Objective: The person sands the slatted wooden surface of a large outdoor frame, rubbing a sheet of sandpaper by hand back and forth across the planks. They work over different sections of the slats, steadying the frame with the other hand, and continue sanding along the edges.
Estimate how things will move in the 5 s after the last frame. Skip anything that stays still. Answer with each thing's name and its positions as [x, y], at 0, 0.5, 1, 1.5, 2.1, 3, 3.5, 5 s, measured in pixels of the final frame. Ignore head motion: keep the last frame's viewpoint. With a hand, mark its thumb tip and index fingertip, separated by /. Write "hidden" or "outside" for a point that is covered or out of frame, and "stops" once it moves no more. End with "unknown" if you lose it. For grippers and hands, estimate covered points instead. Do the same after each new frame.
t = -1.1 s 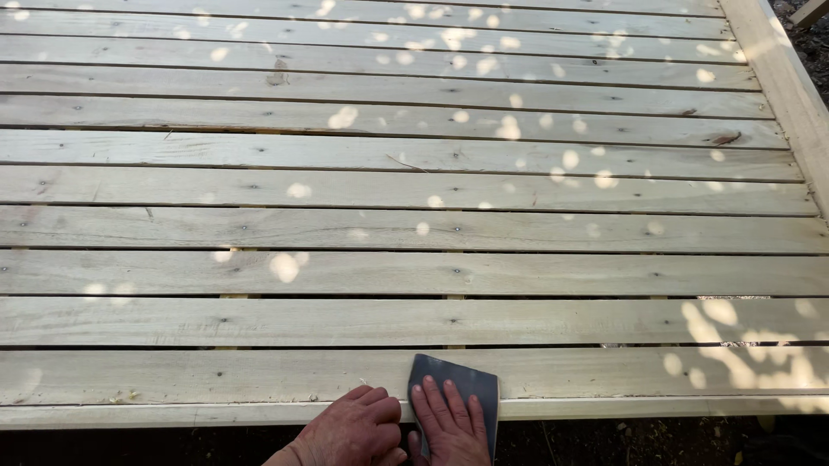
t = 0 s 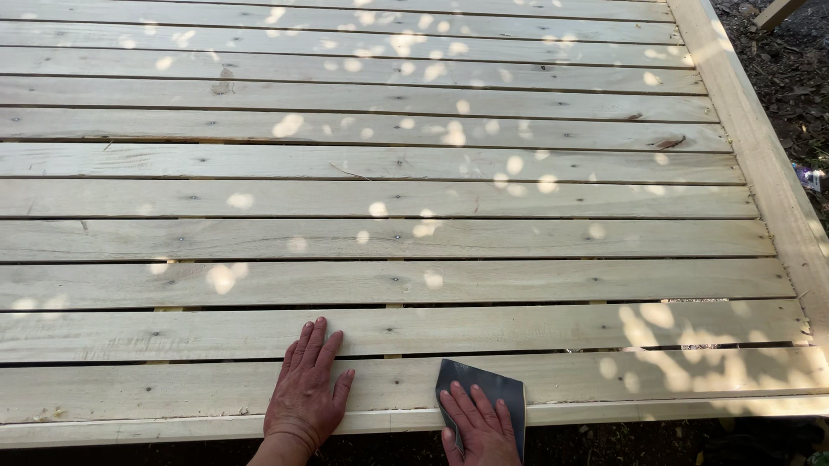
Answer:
dark gray sandpaper sheet: [482, 404] [557, 408] [581, 408] [617, 413] [659, 418] [608, 405] [503, 404] [465, 382]
left hand: [351, 366]/[338, 325] [350, 370]/[335, 325] [351, 368]/[329, 317] [495, 374]/[470, 325] [479, 384]/[463, 334] [503, 392]/[507, 362] [388, 407]/[387, 404] [200, 346]/[190, 322]
right hand: [452, 426]/[453, 391] [519, 422]/[526, 389] [543, 419]/[550, 388] [576, 424]/[583, 391] [619, 433]/[625, 400] [568, 419]/[572, 385] [464, 417]/[468, 378] [424, 420]/[434, 374]

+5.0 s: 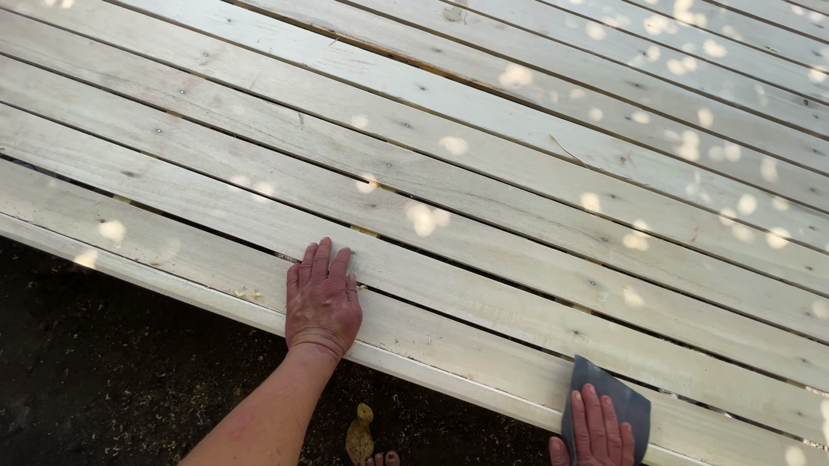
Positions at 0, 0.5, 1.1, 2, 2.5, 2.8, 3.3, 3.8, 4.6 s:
dark gray sandpaper sheet: [606, 409] [571, 396] [571, 399] [520, 379] [590, 406] [564, 396] [519, 380] [596, 407] outside
left hand: [352, 275]/[343, 247] [344, 266]/[339, 243] [378, 269]/[367, 241] [405, 276]/[396, 251] [407, 279]/[395, 255] [405, 277]/[396, 257] [402, 275]/[395, 254] [473, 300]/[457, 268] [559, 339]/[543, 284]
right hand: [545, 426]/[569, 387] [523, 423]/[538, 381] [519, 429]/[535, 383] [468, 412]/[485, 370] [525, 423]/[562, 385] [508, 423]/[527, 380] [476, 414]/[495, 371] [544, 423]/[578, 389] outside

